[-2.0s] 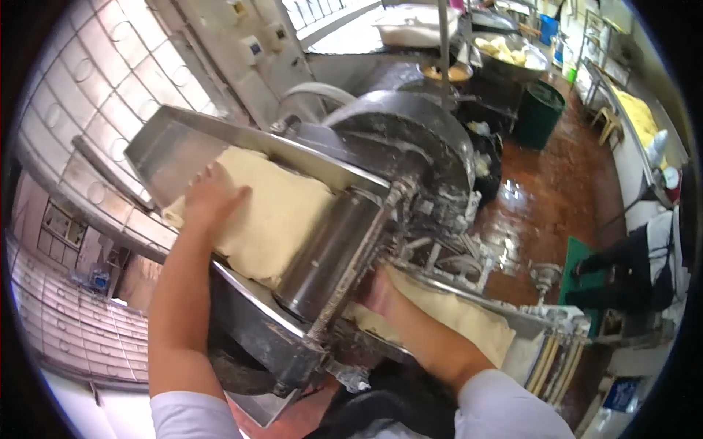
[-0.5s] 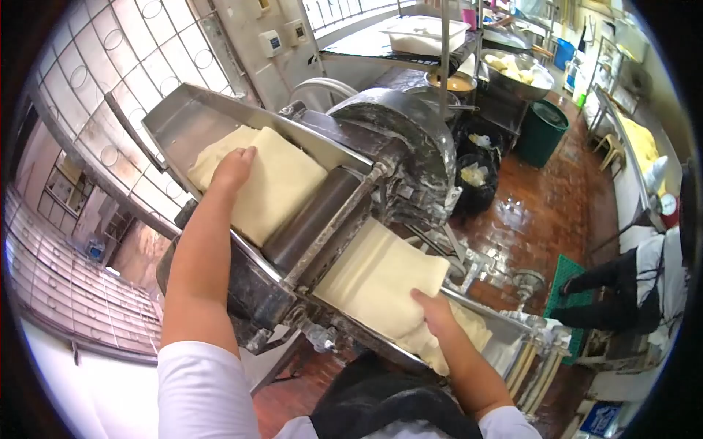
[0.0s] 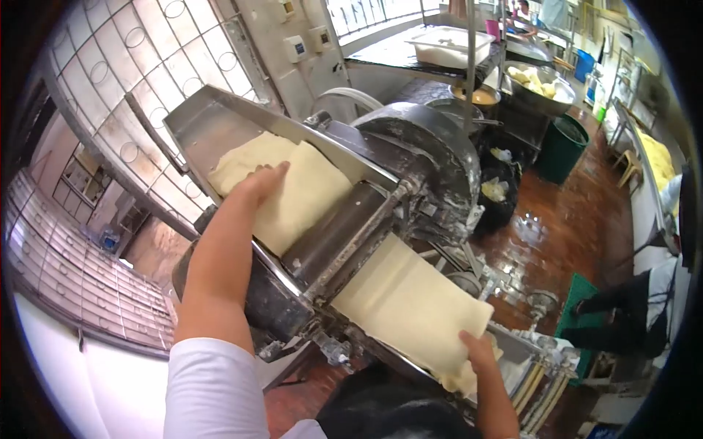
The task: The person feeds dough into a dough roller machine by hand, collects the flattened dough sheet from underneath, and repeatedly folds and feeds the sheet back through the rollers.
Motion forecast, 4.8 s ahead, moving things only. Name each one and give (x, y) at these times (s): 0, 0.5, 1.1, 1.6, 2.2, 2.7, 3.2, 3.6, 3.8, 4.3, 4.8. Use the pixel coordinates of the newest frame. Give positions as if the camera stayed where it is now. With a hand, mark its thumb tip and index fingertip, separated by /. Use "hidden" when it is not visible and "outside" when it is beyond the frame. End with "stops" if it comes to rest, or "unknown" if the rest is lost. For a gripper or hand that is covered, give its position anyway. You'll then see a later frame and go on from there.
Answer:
long dough sheet: (406, 307) (420, 321) (449, 327) stops
short dough sheet: (244, 159) (256, 180) (253, 169) (276, 184) (410, 299) (401, 303) (411, 303) (406, 308) (412, 313) (435, 330) (443, 331)
left hand: (283, 159)/(267, 165) (289, 173)/(265, 161) (284, 163)/(264, 156) (279, 151)/(260, 149) (361, 434)/(385, 404) (363, 304)/(368, 304) (358, 270)/(365, 269) (365, 270)/(371, 268) (377, 274)/(383, 270) (431, 335)/(424, 312) (409, 327)/(401, 323)
right hand: (463, 332)/(463, 325) (499, 333)/(507, 326) (349, 226)/(331, 225) (350, 241)/(338, 241) (405, 288)/(402, 285) (448, 317)/(446, 314) (473, 334)/(473, 333) (475, 342)/(476, 345) (469, 345)/(469, 349) (481, 341)/(466, 342) (468, 336)/(471, 333)

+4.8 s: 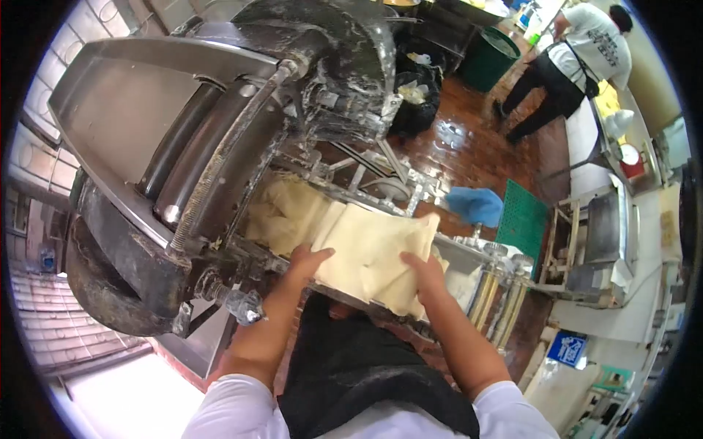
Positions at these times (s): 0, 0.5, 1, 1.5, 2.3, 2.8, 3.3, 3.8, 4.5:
long dough sheet: (288, 214) (288, 214) (288, 214) (347, 243) (332, 236) (360, 252) (392, 266) (404, 266) (433, 278)
short dough sheet: (373, 255) (485, 292) (474, 293) (483, 292) stops
left hand: (334, 250)/(325, 247) (439, 325)/(440, 300) (389, 283)/(378, 245) (360, 260)/(359, 246) (303, 234)/(285, 217) (316, 235)/(295, 216) (349, 251)/(332, 241) (341, 246)/(319, 241) (381, 262)/(363, 247)
right hand: (406, 252)/(409, 247) (519, 297)/(517, 287) (476, 285)/(493, 274) (391, 260)/(390, 263) (354, 244)/(358, 244) (397, 261)/(398, 259) (458, 284)/(457, 280) (473, 288)/(474, 281) (482, 299)/(483, 294)

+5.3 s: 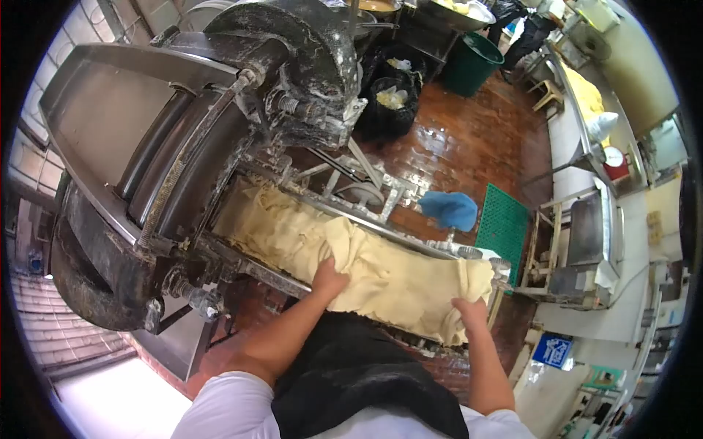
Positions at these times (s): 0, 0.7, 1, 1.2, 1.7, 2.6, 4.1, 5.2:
long dough sheet: (401, 285) (403, 283) (408, 284) (407, 284) (430, 293) (527, 382) (105, 122) (134, 136)
left hand: (349, 274)/(341, 257) (361, 270)/(338, 252) (368, 282)/(349, 265) (366, 280)/(348, 264) (377, 279)/(368, 257) (178, 193)/(297, 38) (83, 95)/(79, 107) (92, 92)/(102, 101)
right hand: (455, 298)/(460, 288) (443, 299)/(450, 288) (443, 299)/(449, 287) (442, 298)/(448, 287) (472, 303)/(479, 279) unknown

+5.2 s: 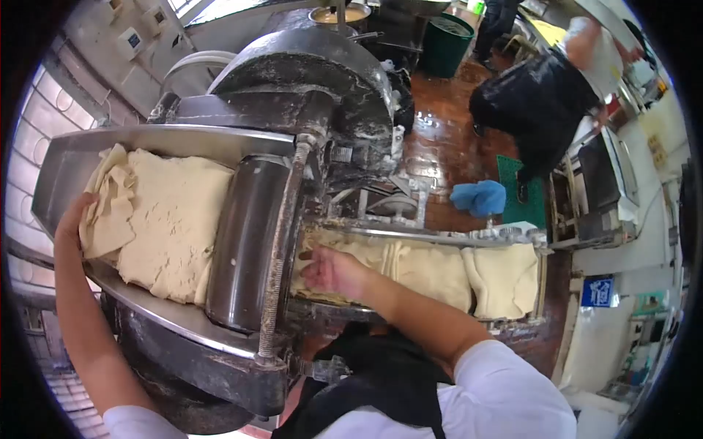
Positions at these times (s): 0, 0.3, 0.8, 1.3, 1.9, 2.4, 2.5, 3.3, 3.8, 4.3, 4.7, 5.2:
long dough sheet: (163, 225) (171, 223) (168, 225) (164, 231) (356, 277) (407, 285) (420, 282) (494, 285) (494, 291) (489, 296) (463, 294) (510, 267)
left hand: (95, 192)/(110, 197) (99, 205)/(98, 202) (103, 201)/(109, 197) (91, 209)/(101, 186) (109, 211)/(112, 183) (132, 213)/(132, 174) (133, 214)/(132, 178) (424, 364)/(425, 363) (299, 255)/(302, 244) (348, 248)/(328, 232) (420, 252)/(400, 230) (597, 231)/(582, 172)
right hand: (313, 251)/(301, 259) (277, 225)/(255, 240) (268, 231)/(253, 242) (322, 246)/(318, 247) (403, 259)/(394, 251) (468, 264)/(459, 252) (477, 264)/(469, 253) (589, 273)/(581, 249) (623, 275)/(618, 250) (602, 270)/(598, 253) (555, 265)/(553, 255) (570, 252)/(562, 240)

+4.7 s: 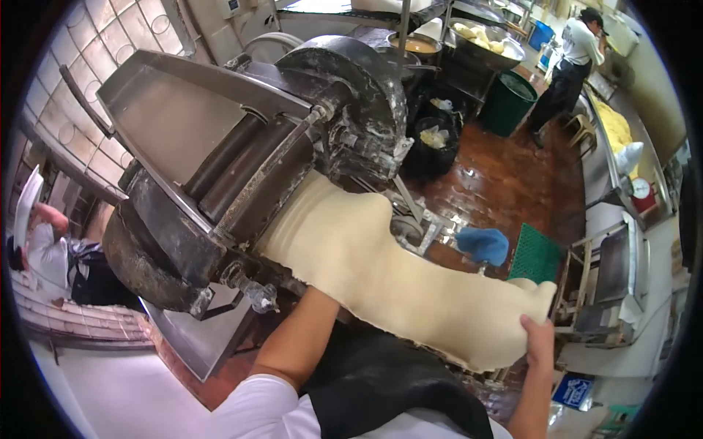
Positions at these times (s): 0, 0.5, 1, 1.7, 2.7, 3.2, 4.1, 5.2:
long dough sheet: (406, 288) (438, 249) (494, 217) (495, 305) (455, 328) (473, 324) stops
small crumpled dough piece: (370, 271) (370, 271) (370, 271) (370, 271) (370, 271) (369, 266) (403, 280) (406, 231)
left hand: (381, 232)/(371, 209) (504, 191)/(489, 135) unknown
right hand: (523, 315)/(525, 307) (540, 303)/(537, 291) (641, 291)/(633, 274) (493, 292)/(473, 281) (491, 333)/(500, 323) (491, 337)/(503, 328) (401, 278)/(394, 286) (458, 209)/(421, 182)

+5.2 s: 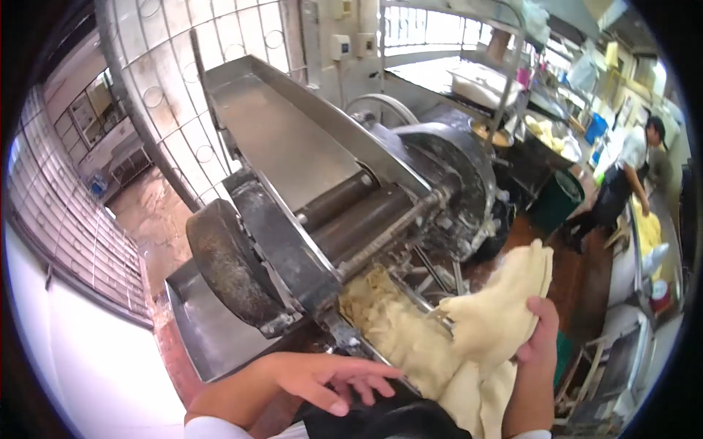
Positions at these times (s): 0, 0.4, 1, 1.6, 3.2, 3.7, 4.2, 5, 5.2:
long dough sheet: (483, 401) (483, 401) (483, 401) (483, 401) (483, 401) (499, 393) stops
small crumpled dough piece: (500, 307) (299, 87) (308, 133) (298, 134) (271, 134) stops
left hand: (344, 412)/(397, 371) (204, 339)/(274, 303) (226, 358)/(274, 349) (287, 140)/(284, 134) (278, 365)/(278, 359) (430, 380)/(440, 358) (439, 369)/(442, 363) (433, 387)/(446, 359) (439, 372)/(441, 365)
right hand: (534, 298)/(511, 276) (338, 56)/(322, 63) (509, 284)/(495, 283) (477, 351)/(471, 350) (435, 374)/(457, 353) (471, 394)/(486, 380) (475, 400)/(489, 385) stops

